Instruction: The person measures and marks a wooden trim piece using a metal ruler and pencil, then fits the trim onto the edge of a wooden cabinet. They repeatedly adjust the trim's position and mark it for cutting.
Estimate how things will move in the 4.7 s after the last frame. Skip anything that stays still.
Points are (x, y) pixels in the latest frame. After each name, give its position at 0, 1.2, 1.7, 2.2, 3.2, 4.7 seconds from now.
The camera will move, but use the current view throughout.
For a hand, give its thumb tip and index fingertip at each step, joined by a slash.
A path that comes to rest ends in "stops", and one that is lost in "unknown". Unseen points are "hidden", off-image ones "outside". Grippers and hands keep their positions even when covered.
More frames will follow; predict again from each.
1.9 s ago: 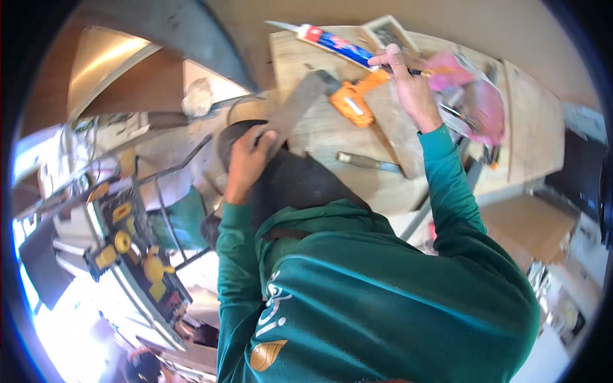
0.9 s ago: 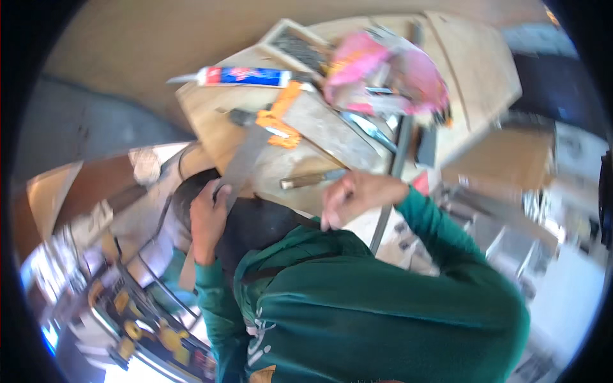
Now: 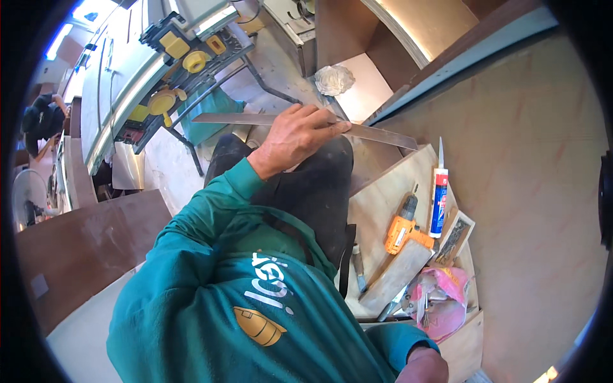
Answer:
thin laminate trim strip: (306, 123) (282, 110) (284, 111) (294, 137) (300, 153) (282, 132)
black and yellow pencil: hidden hidden hidden (336, 210) (334, 198) (327, 186)
left hand: (325, 135)/(349, 126) (296, 125)/(322, 109) (301, 128)/(327, 113) (317, 155)/(342, 145) (325, 156)/(335, 141) (317, 128)/(319, 127)
right hand: outside outside outside (329, 214)/(339, 203) (313, 207)/(333, 202) (316, 198)/(331, 195)

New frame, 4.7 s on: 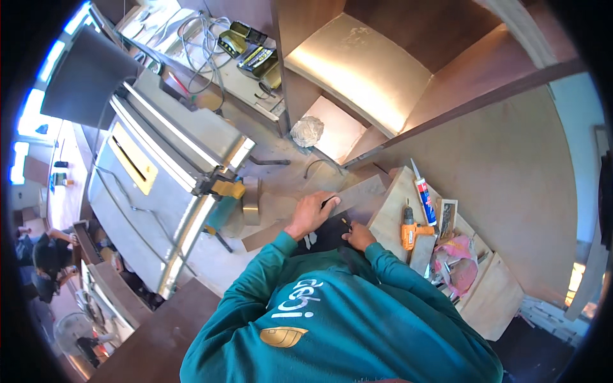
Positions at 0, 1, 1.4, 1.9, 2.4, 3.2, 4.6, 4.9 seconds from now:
thin laminate trim strip: (314, 211) (328, 272) (349, 296) (334, 307) (361, 281) (334, 302) (423, 321) (418, 326)
black and yellow pencil: (347, 225) (326, 311) (348, 329) (355, 305) (369, 314) hidden (473, 348) (474, 350)
metal try square: hidden hidden (452, 292) (452, 292) (452, 292) (450, 280) (493, 340) (491, 341)
long metal straightedge: hidden (425, 302) (425, 302) (433, 304) (432, 313) (437, 300) stops
left hand: (338, 201)/(335, 197) (329, 274)/(328, 265) (351, 300)/(346, 289) (338, 309)/(330, 297) (368, 284)/(364, 272) (340, 300)/(331, 295) (452, 314)/(455, 298) (445, 322)/(449, 306)
right hand: (343, 237)/(352, 230) (318, 315)/(319, 317) (345, 321)/(344, 327) (349, 300)/(352, 305) (362, 312)/(364, 317) (443, 277)/(438, 284) (474, 344)/(473, 339) (473, 346)/(475, 339)

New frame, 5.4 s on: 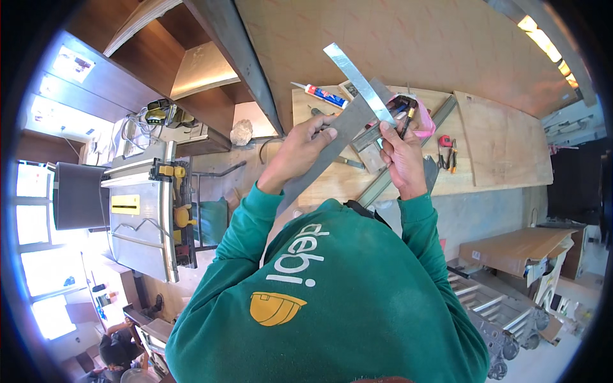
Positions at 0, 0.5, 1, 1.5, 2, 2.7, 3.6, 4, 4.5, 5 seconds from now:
thin laminate trim strip: (323, 156) (315, 180) (307, 179) (314, 165) (333, 179) (349, 180) (352, 187) (352, 190) (350, 191) (342, 194)
black and yellow pencil: (407, 122) (387, 145) (391, 135) (417, 142) (383, 140) (415, 152) (411, 170) (410, 172) (409, 172) (404, 173)
metal try square: (369, 96) (351, 122) (352, 111) (392, 147) (359, 142) (373, 165) (391, 179) (391, 183) (393, 186) (385, 188)
left hand: (334, 132)/(339, 123) (328, 154)/(333, 151) (325, 145)/(326, 139) (331, 133)/(331, 126) (349, 149)/(359, 152) (340, 145)/(349, 147) (367, 164)/(359, 158) (369, 166)/(361, 165) (369, 166)/(361, 167) (362, 169)/(354, 167)
right hand: (385, 123)/(385, 123) (369, 144)/(372, 147) (372, 135)/(372, 135) (395, 148)/(396, 137) (362, 144)/(383, 139) (396, 151)/(396, 160) (389, 169)/(394, 175) (387, 172)/(392, 178) (384, 173)/(390, 182) (379, 175)/(386, 182)

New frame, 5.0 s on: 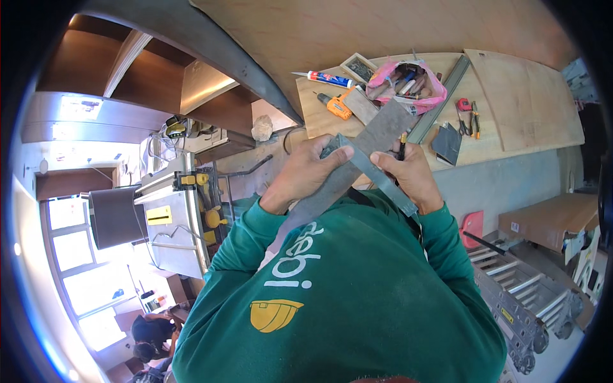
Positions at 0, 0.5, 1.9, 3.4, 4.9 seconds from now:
black and yellow pencil: (401, 148) (403, 152) (390, 141) (428, 182) (391, 166)
metal try square: (370, 170) (366, 173) (359, 155) (367, 163) (361, 151)
right hand: (373, 155)/(384, 162) (380, 155)/(388, 162) (397, 152)/(404, 138) (428, 181)/(429, 176) (394, 168)/(393, 166)

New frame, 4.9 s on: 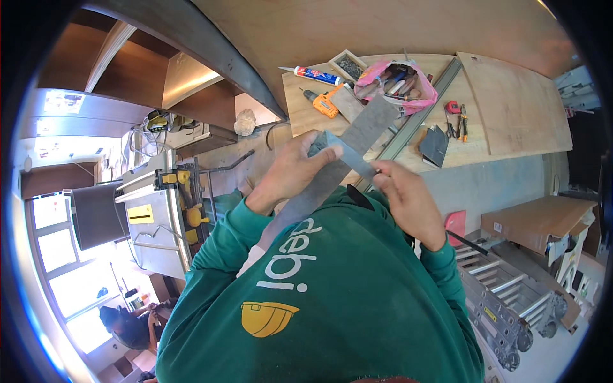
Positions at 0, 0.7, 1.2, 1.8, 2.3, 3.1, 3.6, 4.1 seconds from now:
thin laminate trim strip: (330, 174) (319, 186) (303, 184) (316, 218) (336, 212) (304, 215) (301, 217) (312, 207)
black and yellow pencil: (381, 173) (452, 187) (447, 192) (469, 173) (408, 183) hidden hidden hidden
metal try square: (354, 161) (462, 153) (467, 170) (473, 155) (466, 143) stops
left hand: (341, 155)/(334, 149) (333, 176)/(331, 168) (299, 187)/(296, 182) (315, 215)/(318, 221) (339, 200)/(346, 209) (300, 208)/(303, 223) (294, 211)/(303, 221) (306, 202)/(312, 217)
right hand: (384, 176)/(383, 173) (462, 173)/(457, 175) (457, 178)/(453, 178) (470, 157)/(469, 162) (402, 180)/(403, 183) (384, 132)/(386, 130) (389, 125)/(390, 123) (398, 115)/(400, 111)

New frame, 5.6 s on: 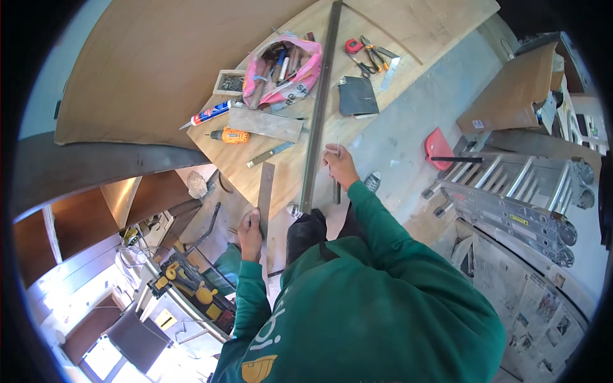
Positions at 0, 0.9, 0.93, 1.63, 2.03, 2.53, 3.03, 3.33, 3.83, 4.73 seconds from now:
thin laminate trim strip: (263, 213) (271, 224) (271, 224) (289, 185) (357, 137) (376, 45) (397, 28) (405, 28) stops
long metal straightedge: (320, 105) (327, 109) (326, 108) (404, 93) (446, 103) (466, 83) (453, 40) (430, 42) (426, 36) (421, 32)
silver utility knife: (336, 180) (332, 190) (334, 189) (431, 161) (462, 175) (473, 160) (466, 112) (441, 115) (435, 95) (433, 91)
left hand: (254, 211)/(259, 212) (268, 213)/(270, 215) (266, 212)/(269, 214) (285, 172)/(286, 174) (357, 124)/(350, 123) (400, 39)/(397, 38) (414, 29)/(412, 29) (412, 24)/(407, 19) (417, 29)/(415, 22) (419, 36)/(416, 26)
right hand: (323, 153)/(326, 151) (317, 166)/(321, 170) (317, 166)/(321, 168) (416, 161)/(416, 150) (456, 177)/(466, 156) (469, 157)/(480, 144) (459, 102)/(470, 92) (431, 103)/(444, 93) (424, 80)/(439, 73) (424, 75)/(435, 68)

